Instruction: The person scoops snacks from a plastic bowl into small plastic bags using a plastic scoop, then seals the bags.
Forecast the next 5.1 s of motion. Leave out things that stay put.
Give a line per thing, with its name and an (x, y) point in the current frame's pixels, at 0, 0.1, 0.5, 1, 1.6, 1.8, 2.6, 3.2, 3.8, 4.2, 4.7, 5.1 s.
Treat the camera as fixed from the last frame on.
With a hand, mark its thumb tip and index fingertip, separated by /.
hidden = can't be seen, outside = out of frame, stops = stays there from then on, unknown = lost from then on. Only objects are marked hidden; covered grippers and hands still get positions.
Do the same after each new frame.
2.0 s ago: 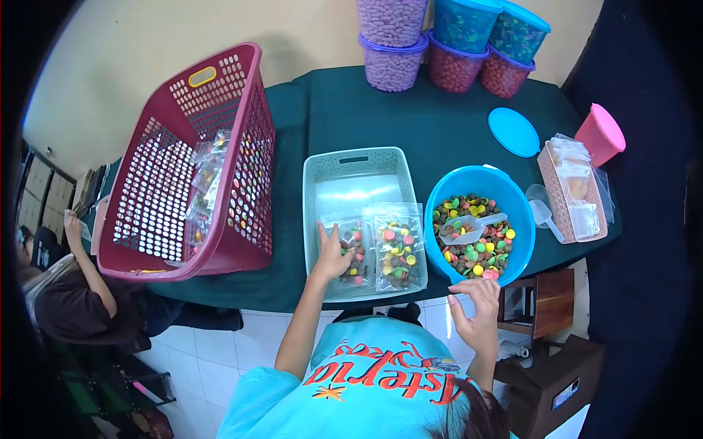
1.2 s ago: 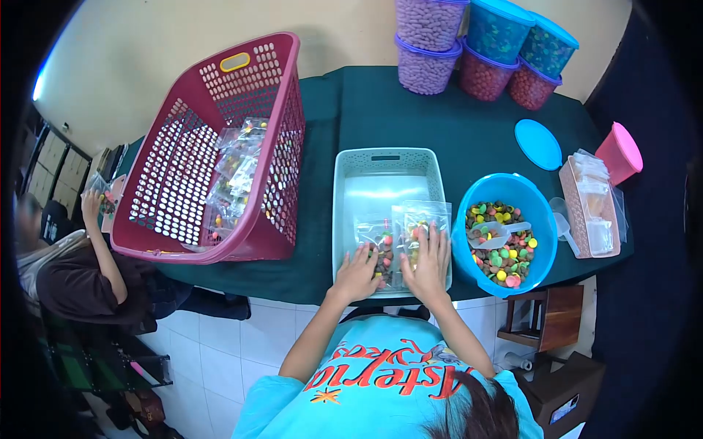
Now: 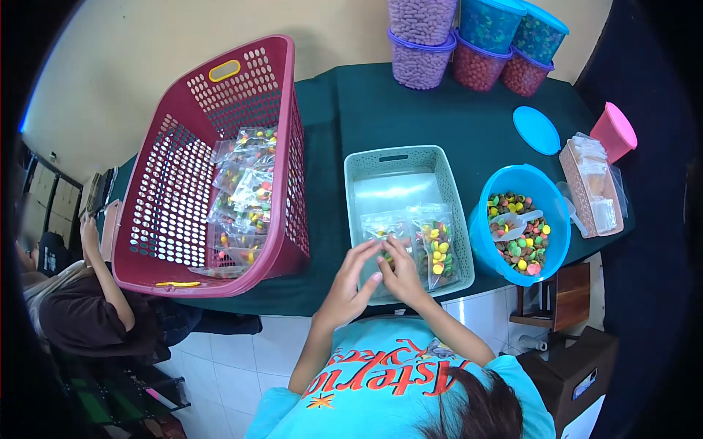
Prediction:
clear zip bag of snacks: (386, 246) (386, 246) (385, 251) (381, 254) (380, 252) (383, 252) (385, 253) (386, 265) (396, 265) stops
clear zip bag of snacks: (434, 246) (434, 246) (434, 244) (434, 244) (428, 247) (428, 246) (433, 246) (431, 259) (440, 268) stops
left hand: (377, 276)/(378, 250) (384, 268)/(383, 242) (412, 274)/(412, 241) (406, 274)/(407, 254) (407, 279)/(403, 243) (397, 279)/(385, 238) (405, 279)/(399, 240) (412, 247)/(398, 213) (406, 303)/(397, 284) (520, 319)/(515, 304) (585, 352)/(581, 335) (609, 298)/(609, 288)
right hand: (387, 258)/(384, 242) (394, 265)/(389, 248) (422, 250)/(422, 228) (418, 259)/(421, 228) (431, 242)/(435, 225) (426, 240)/(430, 223) (415, 249)/(418, 225) (418, 229)/(422, 214) (449, 303)/(452, 290) (532, 340)/(534, 329) (582, 348)/(582, 341) (601, 308)/(596, 311)

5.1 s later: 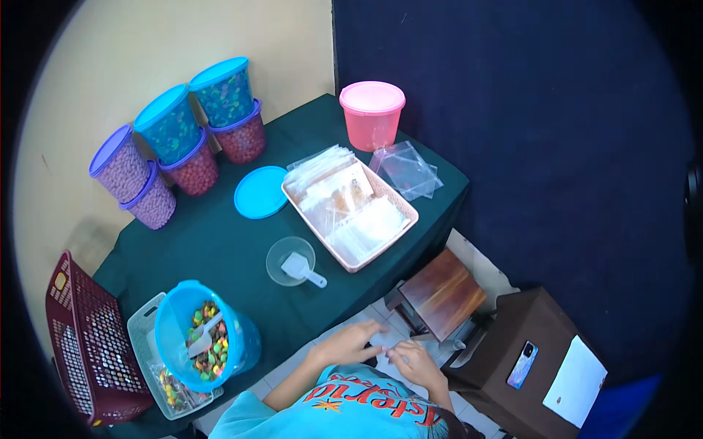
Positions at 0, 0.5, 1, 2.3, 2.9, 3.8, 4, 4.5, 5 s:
clear zip bag for snacks: hidden (370, 229) (368, 216) (299, 367) (213, 421) (152, 414) (139, 395) (118, 366) (116, 360)
large translucent plastic scoop: (203, 339) (203, 339) (203, 339) (203, 339) (203, 339) (203, 339) (201, 338) (188, 338) (177, 383)
left hand: (385, 349)/(386, 331) (348, 235)/(342, 226) (353, 220)/(350, 220) (318, 396)/(299, 392) outside (162, 422)/(158, 399) (148, 411)/(146, 383) (121, 376)/(129, 352) (122, 367)/(129, 349)
right hand: (390, 358)/(391, 360) (405, 270)/(404, 266) (399, 225)/(394, 223) (313, 394)/(309, 392) (248, 438)/outside (169, 380)/(153, 373) (209, 330)/(204, 323) (204, 344)/(197, 339) (193, 403)/(181, 393)

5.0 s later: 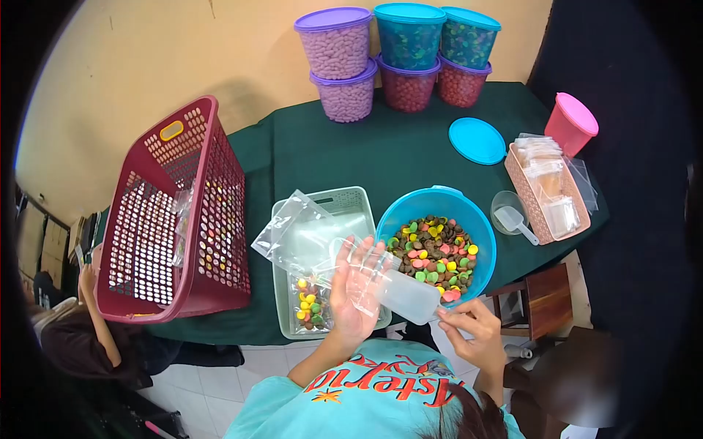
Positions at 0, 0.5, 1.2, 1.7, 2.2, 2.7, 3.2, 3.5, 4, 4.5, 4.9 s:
clear zip bag for snacks: (323, 251) (342, 257) (381, 249) (465, 260) (465, 259) (447, 260) (422, 301) (408, 307) (380, 302) (392, 303) (390, 301)
large translucent plastic scoop: (413, 300) (384, 286) (394, 254) (462, 266) (458, 265) (443, 264) (437, 301) (439, 305) (487, 240) (468, 271) (466, 261)
left hand: (336, 264)/(355, 240) (379, 288)/(381, 254) (435, 272)/(417, 234) (413, 253)/(406, 274) (420, 257)/(412, 284) (418, 276)/(392, 278) (465, 324)/(455, 263) (444, 330)/(426, 280) (406, 324)/(379, 274) (412, 325)/(387, 269) unknown
right hand: (442, 327)/(441, 313) (407, 323)/(410, 305) (450, 285)/(453, 269) (514, 261)/(508, 260) (506, 255)/(506, 257) (495, 258)/(489, 260) (466, 299)/(464, 296) (482, 290)/(483, 289) (514, 223)/(493, 226) (479, 258)/(480, 253) (477, 276)/(481, 249)

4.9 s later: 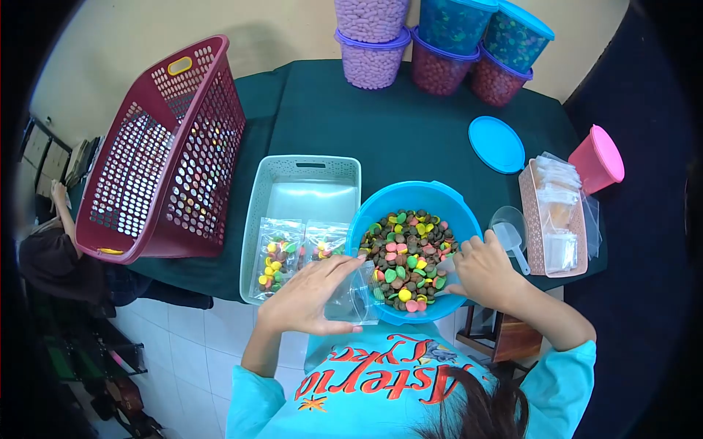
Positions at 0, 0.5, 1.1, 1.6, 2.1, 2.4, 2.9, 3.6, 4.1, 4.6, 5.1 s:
clear zip bag for snacks: (346, 299) (343, 297) (346, 302) (341, 288) (368, 277) (385, 279) (384, 287) (330, 296) (338, 288) (337, 278) (384, 277)
large translucent plastic scoop: (446, 273) (426, 261) (402, 261) (408, 262) (428, 251) (428, 267) (433, 275) (401, 210) (432, 255) (405, 259) (418, 269)
right hand: (452, 295)/(466, 267) (441, 281)/(451, 248) (417, 278)/(416, 248) (424, 281)/(418, 251) (454, 272)/(454, 231) (453, 279)/(453, 245) (459, 283)/(460, 251) (423, 216)/(413, 202) (458, 262)/(447, 241) (429, 269)/(420, 248) (447, 286)/(449, 254)

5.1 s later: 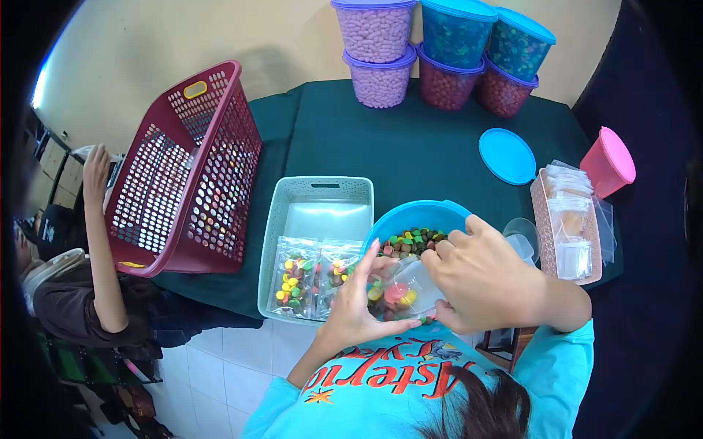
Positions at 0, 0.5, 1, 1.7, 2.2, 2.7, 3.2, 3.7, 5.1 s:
clear zip bag for snacks: (391, 292) (385, 282) (412, 305) (440, 325) (441, 327) (441, 325) (449, 325) (450, 333) (277, 333)
large translucent plastic scoop: (418, 284) (430, 269) (437, 264) stops
left hand: (415, 324)/(375, 242) (409, 308)/(369, 235) (391, 267)/(394, 269) (434, 295)/(432, 292) (415, 295)/(420, 290) (409, 289)/(414, 278) (413, 293)/(415, 285) (426, 304)/(427, 298) (275, 319)/(275, 309)
right hand: (450, 300)/(452, 270) (436, 290)/(439, 258) (442, 264)/(431, 265) (442, 292)/(443, 294) (448, 289)/(441, 290) (443, 281)/(433, 279) (455, 277)/(443, 278) (448, 295)/(446, 291) (279, 319)/(276, 306)

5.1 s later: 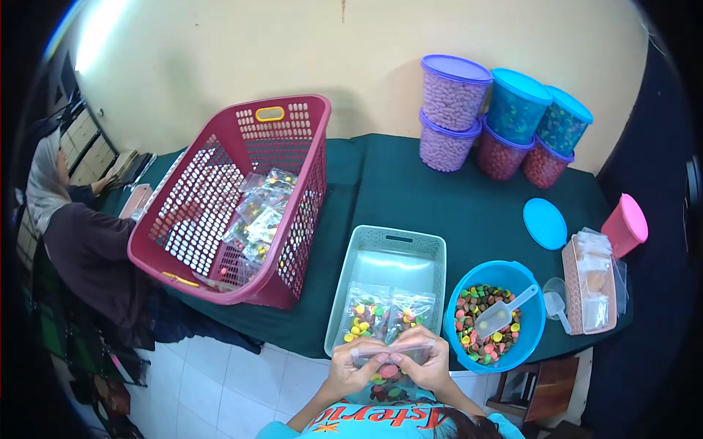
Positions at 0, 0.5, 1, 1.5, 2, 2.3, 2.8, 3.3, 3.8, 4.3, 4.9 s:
clear zip bag for snacks: (389, 371) (400, 365) (394, 375) (399, 326) (409, 339) (409, 339) (409, 339) hidden hidden hidden hidden
empty clear zip bag: hidden hidden hidden hidden hidden hidden hidden (613, 306) (608, 301) (621, 284) (597, 332)
left hand: (386, 358)/(388, 348) (401, 359)/(405, 353) (376, 360)/(379, 358) (379, 286)/(384, 286) (390, 303)/(388, 289) (448, 342)/(448, 328) (586, 361)/(587, 359) (604, 310)/(606, 299) (590, 308)/(588, 299) (614, 293)/(611, 290) (581, 370)/(575, 364)
right hand: (391, 358)/(392, 346) (408, 358)/(414, 353) (424, 375)/(429, 373) (470, 357)/(475, 353) (498, 382)/(502, 380) (546, 401)/(550, 400) (581, 409)/(583, 407) (611, 360)/(612, 359) (612, 320)/(612, 319) (625, 276)/(625, 272) (599, 314)/(596, 313)

